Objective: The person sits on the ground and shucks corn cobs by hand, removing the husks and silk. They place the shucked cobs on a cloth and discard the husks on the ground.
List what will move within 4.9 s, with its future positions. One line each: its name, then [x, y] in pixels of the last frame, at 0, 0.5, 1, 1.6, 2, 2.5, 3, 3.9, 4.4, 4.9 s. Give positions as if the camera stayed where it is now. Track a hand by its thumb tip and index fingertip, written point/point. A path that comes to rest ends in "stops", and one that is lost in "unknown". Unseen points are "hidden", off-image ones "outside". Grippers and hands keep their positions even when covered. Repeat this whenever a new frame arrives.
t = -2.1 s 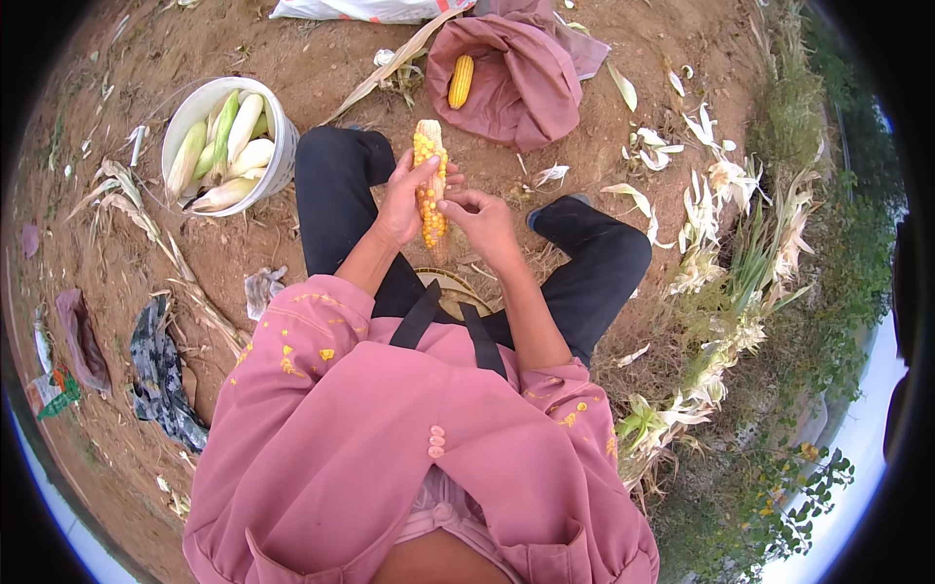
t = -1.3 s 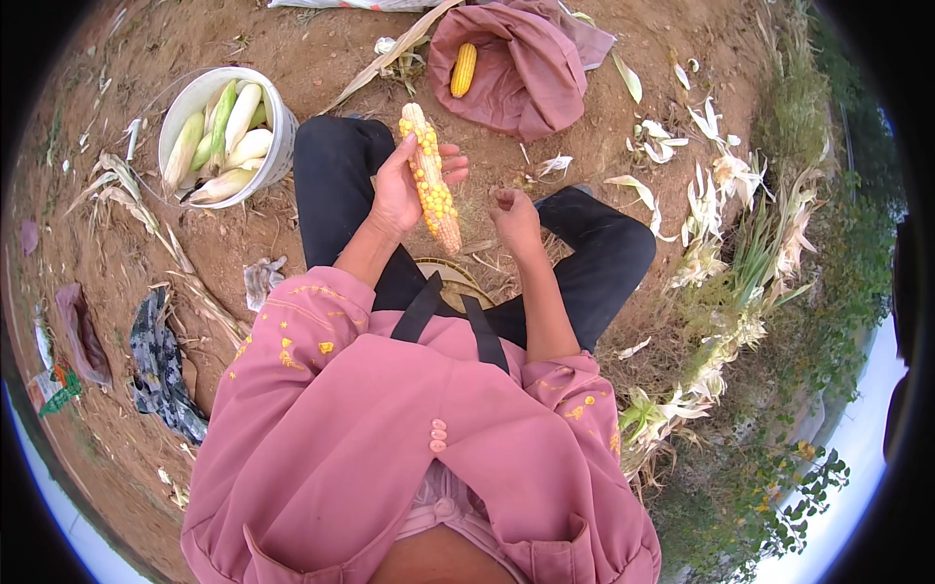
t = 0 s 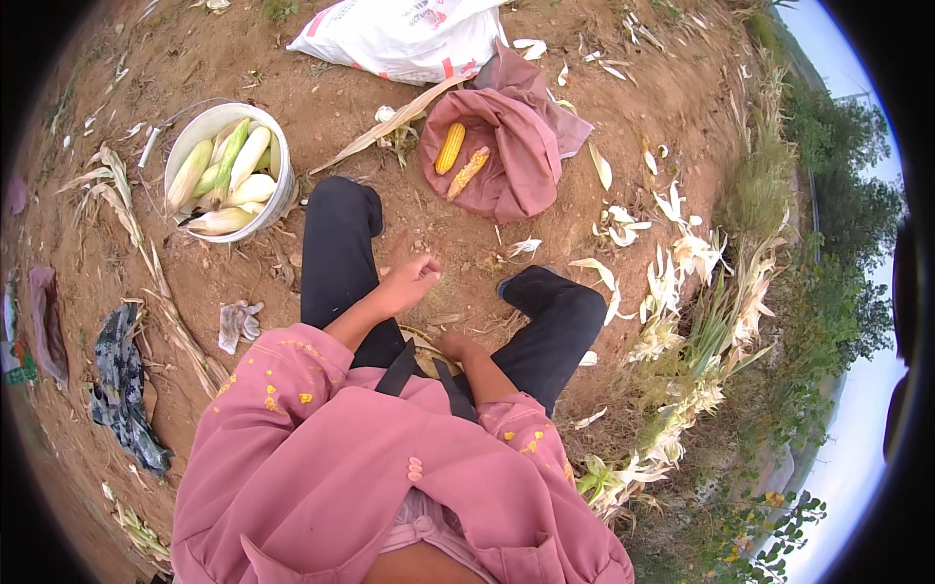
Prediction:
plump yellow corn cob with pale husk: [250, 155] [250, 155] [250, 155] [250, 155] [260, 157] [421, 207] [470, 244] [470, 251] stops
left hand: [436, 278]/[437, 272] [383, 357]/[375, 347] [275, 238]/[271, 228] [241, 196]/[240, 198] [243, 142]/[242, 146] [392, 192]/[381, 190] [471, 267]/[476, 248] [459, 284]/[460, 239] stops
right hand: [435, 335]/[438, 329] [438, 311]/[440, 303] [440, 321]/[442, 313] [450, 328]/[451, 322] [442, 313]/[442, 304] [433, 236]/[485, 195] [461, 255]/[481, 243] [503, 245]/[498, 250] stops

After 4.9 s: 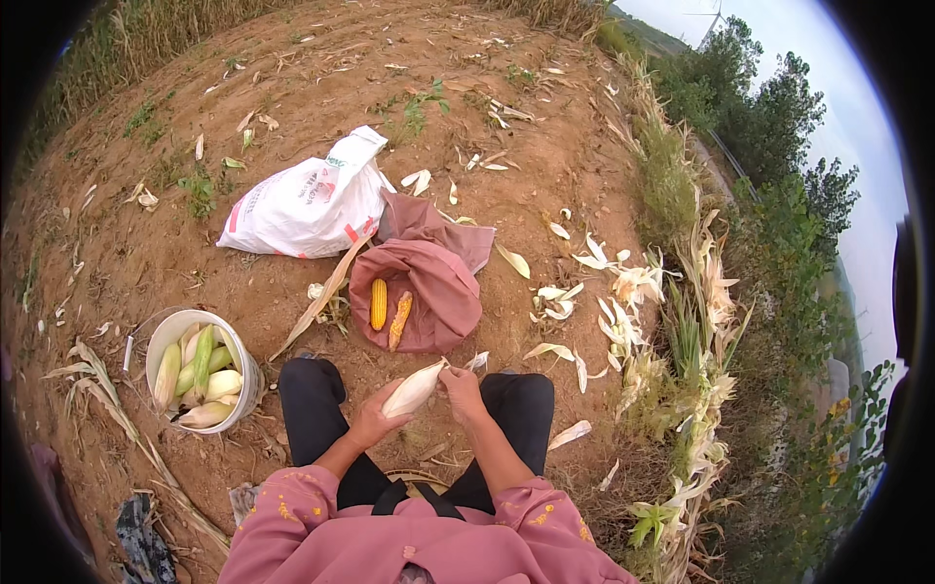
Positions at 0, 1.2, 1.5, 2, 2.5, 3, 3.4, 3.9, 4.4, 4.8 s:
plump yellow corn cob with pale husk: [413, 390] [391, 389] [382, 393] [370, 391] [368, 378] [387, 381] [389, 379] [369, 380] [382, 373] [401, 379]
left hand: [411, 420]/[401, 384] [395, 389]/[390, 376] [371, 377]/[386, 378] [367, 365]/[374, 374] [359, 359]/[363, 359] [390, 378]/[390, 364] [391, 380]/[394, 366] [360, 360]/[382, 373] [393, 377]/[389, 370] [415, 394]/[405, 373]
right hand: [438, 373]/[432, 375] [417, 377]/[407, 376] [405, 377]/[391, 382] [386, 425]/[396, 446] [442, 437]/[452, 438] [396, 360]/[396, 360] [402, 361]/[400, 363] [423, 361]/[416, 367] [421, 372]/[422, 367] [412, 368]/[411, 368]

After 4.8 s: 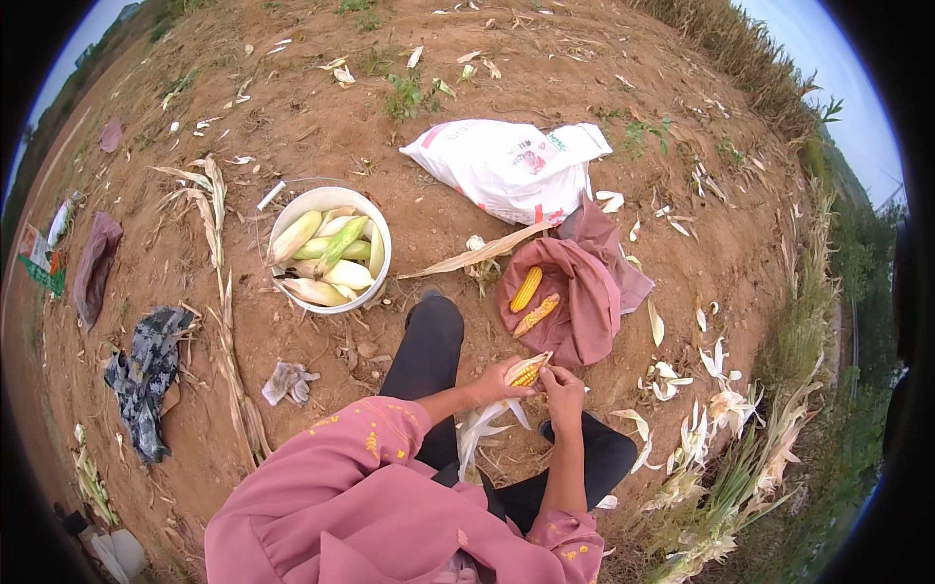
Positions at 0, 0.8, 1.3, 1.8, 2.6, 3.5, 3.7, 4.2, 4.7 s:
plump yellow corn cob with pale husk: [524, 372] [530, 382] [514, 355] [495, 364] [506, 383] [510, 397] [507, 400] [588, 405] [487, 410]
left hand: [531, 393]/[532, 369] [533, 403]/[535, 379] [521, 354]/[523, 348] [491, 330]/[500, 350] [514, 342]/[527, 353] [527, 351]/[535, 372] [517, 350]/[521, 368] [486, 344]/[488, 362] [506, 368]/[519, 387]
right hand: [543, 370]/[540, 369] [550, 375]/[544, 375] [537, 371]/[532, 363] [521, 406]/[518, 408] [490, 417]/[524, 380] [491, 429]/[504, 394] [488, 422]/[508, 389] [632, 416]/[601, 395] [483, 423]/[499, 390]

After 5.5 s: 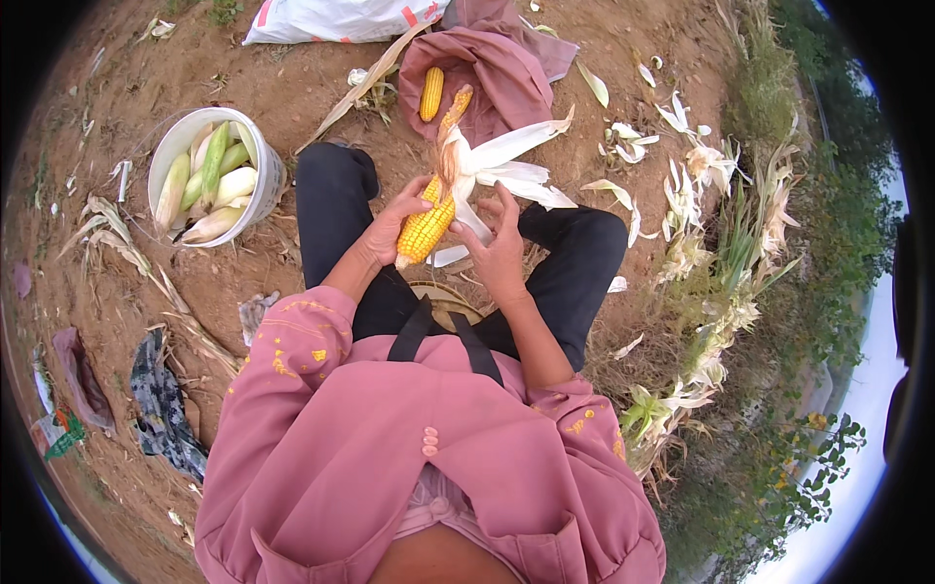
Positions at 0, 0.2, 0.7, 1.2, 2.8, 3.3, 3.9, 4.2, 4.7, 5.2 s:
plump yellow corn cob with pale husk: [425, 225] [435, 230] [445, 217] [467, 237] [440, 204] [443, 221] [449, 223] [451, 245] [440, 89] [440, 89]
left hand: [430, 198]/[440, 179] [452, 232]/[453, 191] [460, 246]/[454, 185] [460, 267]/[473, 204] [437, 172]/[469, 177] [457, 208]/[466, 203] [462, 204]/[463, 202] [442, 208]/[437, 205] [422, 178]/[424, 168] [226, 189]/[211, 179]
right hand: [457, 226]/[478, 199] [518, 194]/[506, 200] [471, 227]/[469, 204] [489, 187]/[488, 176] [520, 241]/[503, 248] [547, 189]/[521, 196] [569, 226]/[574, 222] [441, 244]/[439, 245] [442, 200]/[445, 199] [467, 264]/[469, 256]

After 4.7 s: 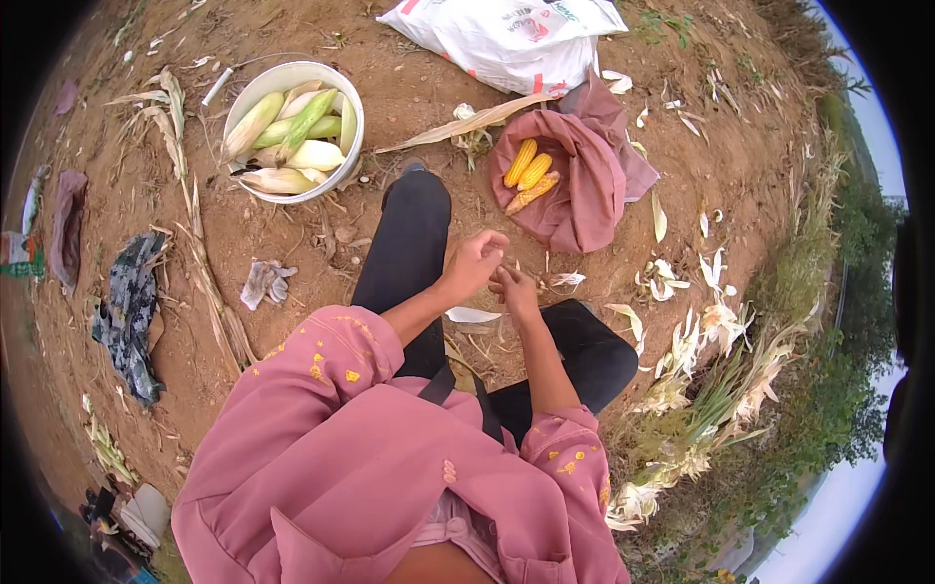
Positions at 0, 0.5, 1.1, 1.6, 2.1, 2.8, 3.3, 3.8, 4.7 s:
corn cob with green husk: [305, 123] [305, 123] [313, 107] [534, 190] [568, 264] [535, 269] [537, 272] [517, 271] [504, 235]
left hand: [499, 251]/[503, 242] [307, 153]/[297, 135] [289, 129]/[287, 127] [492, 163]/[515, 156] [553, 278]/[556, 248] [518, 299]/[528, 258] [522, 295]/[528, 259] [526, 212]/[526, 225] [514, 183]/[524, 205]
right hand: [496, 271]/[497, 269] [486, 333]/[489, 325] [479, 338]/[480, 334] [502, 274]/[557, 246] [568, 277]/[579, 263] [564, 265]/[562, 265] [574, 261]/[558, 261] [556, 273]/[539, 267] [539, 240]/[543, 239]

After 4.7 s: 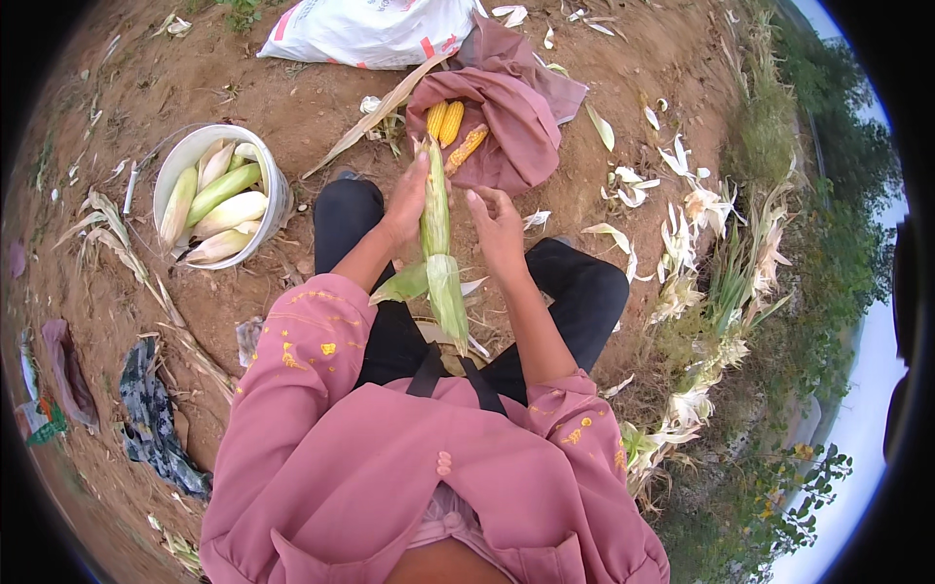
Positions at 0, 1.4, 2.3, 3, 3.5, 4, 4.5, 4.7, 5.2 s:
corn cob with green husk: [434, 207] [456, 207] [425, 211] [443, 237] [475, 222] [526, 230] [466, 250] [432, 282] [439, 288]
left hand: [423, 154]/[444, 170] [466, 193]/[467, 188] [414, 147]/[430, 169] [453, 170]/[457, 190] [439, 175]/[463, 182] [431, 221]/[449, 243] [455, 221]/[476, 238] [455, 239]/[473, 239] [485, 273]/[488, 243]
right hand: [469, 199]/[476, 196] [476, 192]/[467, 195] [467, 281]/[467, 298] [436, 270]/[458, 228] [469, 229]/[490, 202] [574, 205]/[561, 208] [457, 259]/[476, 225] [440, 310]/[445, 258] [496, 251]/[492, 239]

